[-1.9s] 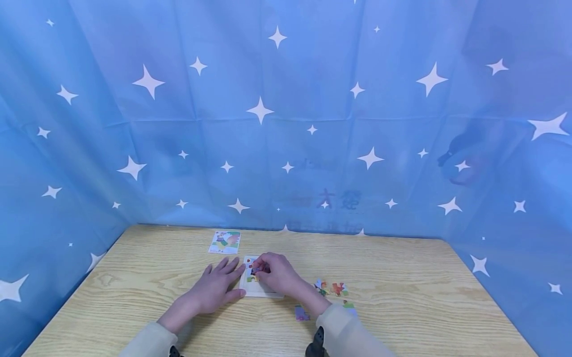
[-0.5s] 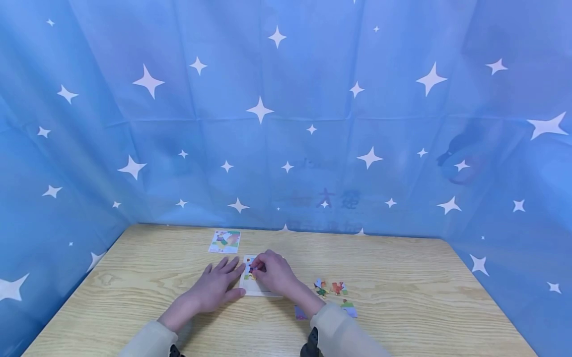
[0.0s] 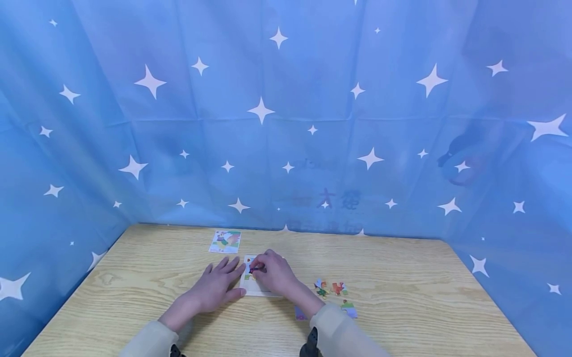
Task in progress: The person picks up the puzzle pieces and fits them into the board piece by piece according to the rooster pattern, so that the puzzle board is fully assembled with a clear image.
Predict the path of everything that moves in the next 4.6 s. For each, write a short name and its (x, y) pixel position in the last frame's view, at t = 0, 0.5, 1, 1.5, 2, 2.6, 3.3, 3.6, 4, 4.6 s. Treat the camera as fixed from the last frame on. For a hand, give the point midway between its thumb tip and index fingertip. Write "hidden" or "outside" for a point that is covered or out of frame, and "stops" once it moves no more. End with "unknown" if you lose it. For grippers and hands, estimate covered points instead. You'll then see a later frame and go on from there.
green wing puzzle piece: (321, 287) (321, 287) (321, 287) (321, 287) (321, 287) (321, 287) (322, 286) (323, 283) (319, 278) (306, 270)
right hand: (259, 273) (256, 272) (255, 274) (268, 266) (315, 272) (325, 287) (328, 288) (331, 285) (326, 275) (314, 268)

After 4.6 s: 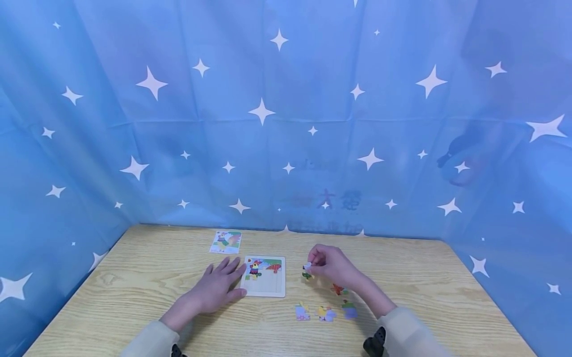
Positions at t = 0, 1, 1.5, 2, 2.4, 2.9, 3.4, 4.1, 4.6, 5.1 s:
green wing puzzle piece: (307, 271) (291, 271) (282, 270) (279, 271) (269, 274) (264, 272) stops
right hand: (315, 268) (297, 267) (290, 264) (287, 266) (277, 268) (271, 266) (271, 269) stops

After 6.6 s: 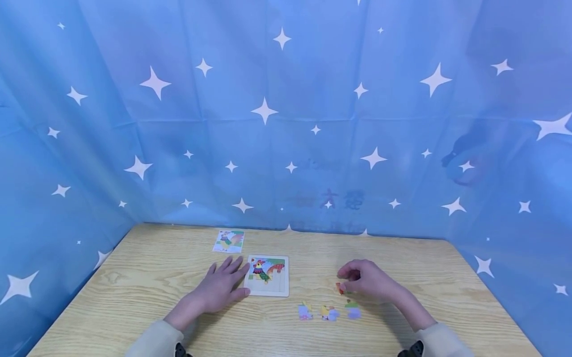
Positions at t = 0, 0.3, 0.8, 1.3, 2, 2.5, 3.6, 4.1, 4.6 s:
orange tail puzzle piece: (341, 288) (343, 287) (342, 286) (343, 284) (341, 281) (338, 280) (336, 271) (311, 263) (276, 272)
right hand: (346, 284) (349, 288) (351, 288) (352, 287) (350, 283) (349, 281) (348, 274) (321, 265) (289, 272)

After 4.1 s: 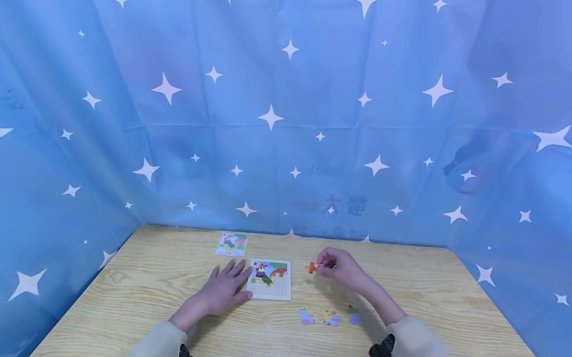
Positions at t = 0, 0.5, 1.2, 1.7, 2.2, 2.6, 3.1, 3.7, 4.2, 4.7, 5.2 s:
orange tail puzzle piece: (314, 267) (279, 275) stops
right hand: (324, 269) (292, 276) (286, 275) (285, 277) (285, 277) (286, 277) (286, 278) (285, 278) (288, 279) (303, 292) (310, 314)

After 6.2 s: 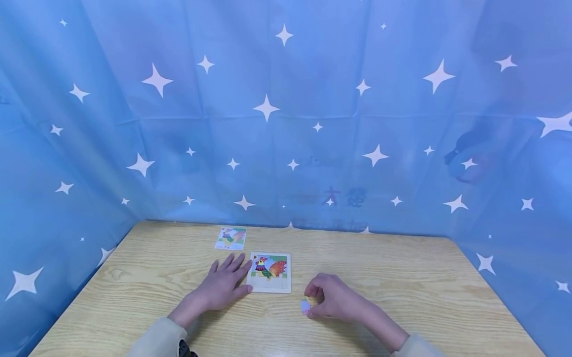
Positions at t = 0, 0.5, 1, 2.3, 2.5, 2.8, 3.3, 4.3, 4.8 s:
purple corner puzzle piece: (307, 305) (306, 306) (296, 301) (259, 275) (260, 275) (255, 277) stops
right hand: (312, 308) (312, 305) (301, 296) (265, 268) (265, 269) (262, 272) (263, 275) stops

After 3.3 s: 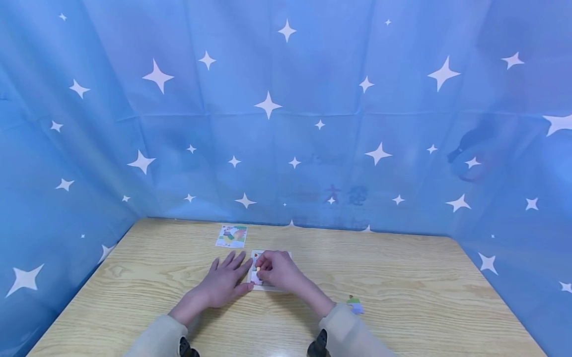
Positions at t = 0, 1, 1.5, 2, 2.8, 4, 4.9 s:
right hand: (264, 273) (264, 276) (265, 277) (267, 273) (268, 275) (347, 301) (337, 310)

